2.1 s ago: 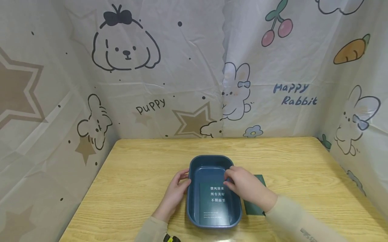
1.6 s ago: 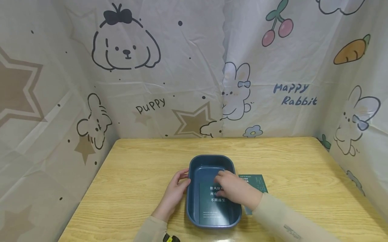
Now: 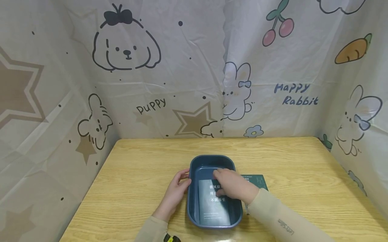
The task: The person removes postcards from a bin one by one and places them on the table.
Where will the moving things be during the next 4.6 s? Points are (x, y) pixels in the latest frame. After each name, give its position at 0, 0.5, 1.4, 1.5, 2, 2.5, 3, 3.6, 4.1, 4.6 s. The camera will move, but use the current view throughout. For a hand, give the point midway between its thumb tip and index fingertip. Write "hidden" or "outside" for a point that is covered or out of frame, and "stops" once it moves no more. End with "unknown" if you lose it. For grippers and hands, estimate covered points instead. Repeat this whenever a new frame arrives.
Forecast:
green postcard with three lines of white text (微风徐来): (214, 201) (214, 199) (220, 188) (224, 186) (245, 180) (260, 181) (259, 189) (258, 191) stops
right hand: (210, 185) (211, 178) (220, 164) (224, 162) (243, 155) (255, 158) (251, 166) (250, 169) stops

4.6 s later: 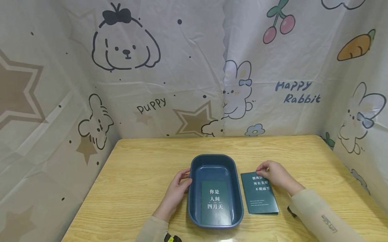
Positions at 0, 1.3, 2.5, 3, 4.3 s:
right hand: (250, 170) (251, 172) (245, 168) (229, 171) (212, 187)

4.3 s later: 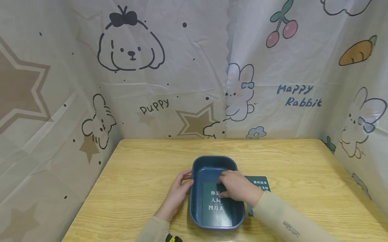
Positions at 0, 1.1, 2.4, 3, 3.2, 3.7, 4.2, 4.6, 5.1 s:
green postcard with large white text (你是人间四月天): (217, 204) (217, 202) (223, 189) (247, 178) (255, 178) (264, 183) (262, 191) (260, 193) (260, 194)
right hand: (213, 188) (214, 185) (222, 165) (243, 155) (251, 155) (259, 161) (256, 169) (254, 171) (253, 172)

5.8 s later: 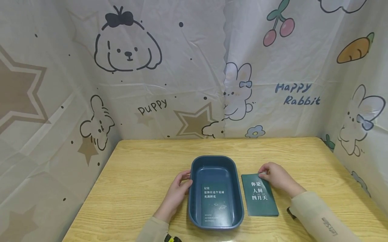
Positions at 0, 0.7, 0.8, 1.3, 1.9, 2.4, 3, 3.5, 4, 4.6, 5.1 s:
right hand: (252, 173) (252, 173) (252, 173) (252, 174) (252, 174) (252, 173) (243, 164) (227, 168) (213, 176) (208, 185) (210, 188)

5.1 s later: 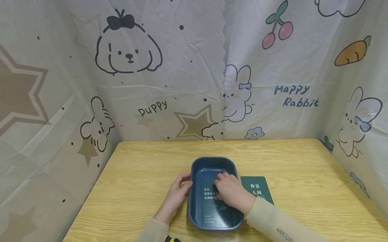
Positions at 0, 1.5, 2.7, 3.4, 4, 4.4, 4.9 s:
green postcard with white text and planet drawing: (216, 205) (216, 205) (218, 201) (222, 190) (239, 182) (250, 182) (258, 184)
right hand: (210, 189) (211, 188) (213, 178) (219, 167) (235, 159) (245, 159) (252, 162)

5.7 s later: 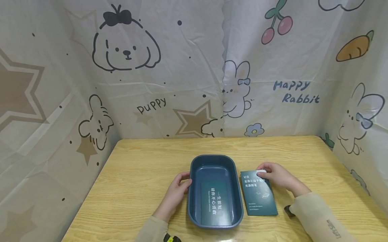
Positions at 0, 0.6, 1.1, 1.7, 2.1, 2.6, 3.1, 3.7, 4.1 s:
right hand: (250, 170) (250, 171) (250, 172) (250, 173) (249, 173) (250, 173) (249, 173) (244, 163) (235, 163)

